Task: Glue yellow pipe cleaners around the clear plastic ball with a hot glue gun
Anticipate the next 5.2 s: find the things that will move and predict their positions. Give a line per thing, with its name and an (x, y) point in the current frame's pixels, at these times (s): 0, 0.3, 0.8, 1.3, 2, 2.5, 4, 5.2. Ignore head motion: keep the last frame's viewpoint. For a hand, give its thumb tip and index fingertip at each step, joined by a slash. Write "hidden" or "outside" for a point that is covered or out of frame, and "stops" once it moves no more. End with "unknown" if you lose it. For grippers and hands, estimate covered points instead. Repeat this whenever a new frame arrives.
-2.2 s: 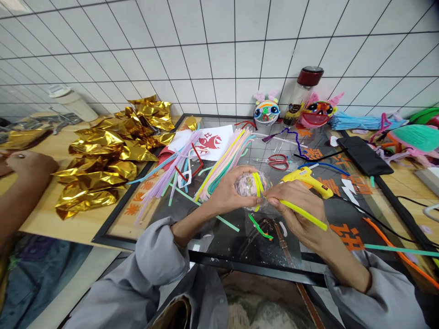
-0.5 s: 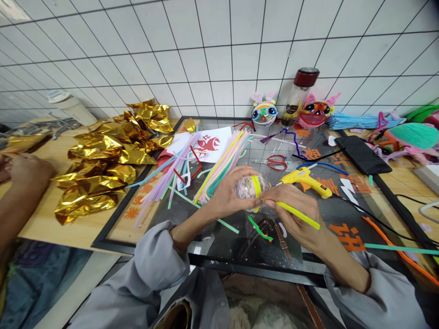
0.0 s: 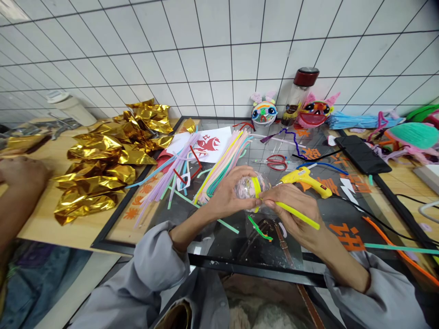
yellow pipe cleaner: (279, 204) (279, 204) (279, 204) (279, 204) (279, 203) (279, 203) (280, 194) (263, 171)
left hand: (262, 204)/(257, 178) (262, 204)/(259, 179) (262, 205)/(258, 182) (262, 205)/(259, 183) (263, 207)/(261, 183) (263, 225)/(264, 183) (262, 214)/(263, 177) (262, 211)/(257, 175)
right hand: (269, 203)/(262, 207) (269, 203)/(262, 207) (270, 203)/(262, 206) (270, 203)/(263, 206) (270, 203)/(263, 205) (270, 203)/(263, 207) (269, 196)/(262, 196) (273, 184)/(273, 174)

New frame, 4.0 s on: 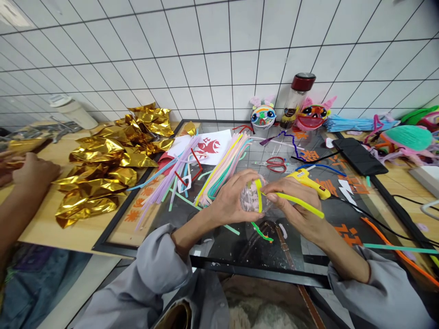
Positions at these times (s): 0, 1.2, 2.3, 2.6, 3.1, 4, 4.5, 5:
clear plastic ball: (255, 196) (255, 197) (259, 204) (260, 205) (258, 200) (251, 189) (252, 189) (258, 196)
yellow pipe cleaner: (279, 195) (263, 172) (270, 172) (270, 171) (261, 167) (245, 158) (248, 158) (259, 165)
yellow hot glue gun: (303, 178) (303, 178) (303, 178) (303, 178) (303, 178) (299, 179) (313, 163) (311, 168)
left hand: (263, 216)/(263, 179) (263, 212)/(257, 177) (268, 226)/(266, 185) (268, 228)/(267, 186) (264, 217)/(258, 180) (257, 200)/(247, 170) (260, 202)/(250, 171) (266, 214)/(257, 176)
right hand: (269, 197)/(262, 197) (273, 185)/(272, 175) (268, 178)/(267, 184) (266, 175)/(268, 181) (289, 168)/(294, 156) (296, 184)/(308, 180) (308, 170)/(319, 164) (304, 176)/(317, 175)

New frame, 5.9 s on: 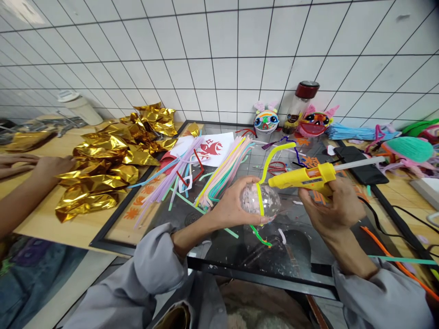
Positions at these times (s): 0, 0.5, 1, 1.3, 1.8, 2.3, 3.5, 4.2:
yellow pipe cleaner: (265, 169) (265, 170) (265, 172) (265, 172) (266, 171) (268, 174) (268, 174) (271, 177)
yellow hot glue gun: (308, 177) (308, 177) (308, 177) (309, 178) (311, 180) (312, 181) (315, 183) (316, 183)
right hand: (302, 184)/(314, 180) (304, 183)/(317, 178) (305, 185)/(317, 180) (306, 184)/(318, 178) (308, 186)/(320, 179) (311, 186)/(322, 182) (312, 189)/(321, 189) (314, 187)/(323, 186)

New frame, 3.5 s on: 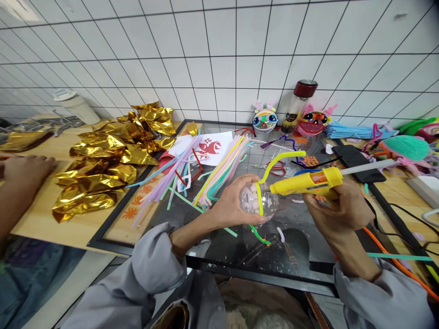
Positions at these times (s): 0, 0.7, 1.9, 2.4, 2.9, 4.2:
right hand: (310, 188)/(319, 187) (312, 185)/(321, 184) (313, 186)/(322, 185) (312, 188)/(323, 188) (311, 188)/(322, 189) (313, 189)/(328, 201)

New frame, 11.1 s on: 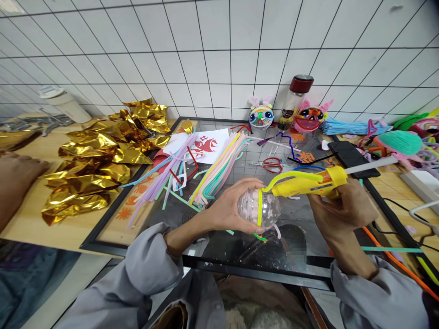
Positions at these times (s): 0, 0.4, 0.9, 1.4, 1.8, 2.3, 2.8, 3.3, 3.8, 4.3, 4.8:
yellow hot glue gun: (316, 183) (316, 183) (316, 185) (321, 182) (331, 181) (319, 185) (319, 187) (320, 186) (319, 186) (319, 187) (310, 170)
left hand: (264, 239)/(266, 189) (264, 238)/(266, 190) (264, 236)/(265, 188) (264, 234)/(264, 187) (263, 229)/(261, 185) (263, 228)/(262, 186) (264, 233)/(265, 188) (266, 238)/(269, 190) (266, 238)/(269, 191) (265, 236)/(266, 189) (263, 231)/(264, 187)
right hand: (310, 182)/(323, 188) (314, 183)/(323, 189) (312, 184)/(325, 191) (312, 186)/(326, 190) (308, 184)/(328, 183) (307, 186)/(320, 191) (308, 186)/(317, 190) (309, 183)/(319, 191) (309, 184)/(318, 192) (310, 185)/(318, 193) (301, 179)/(314, 181)

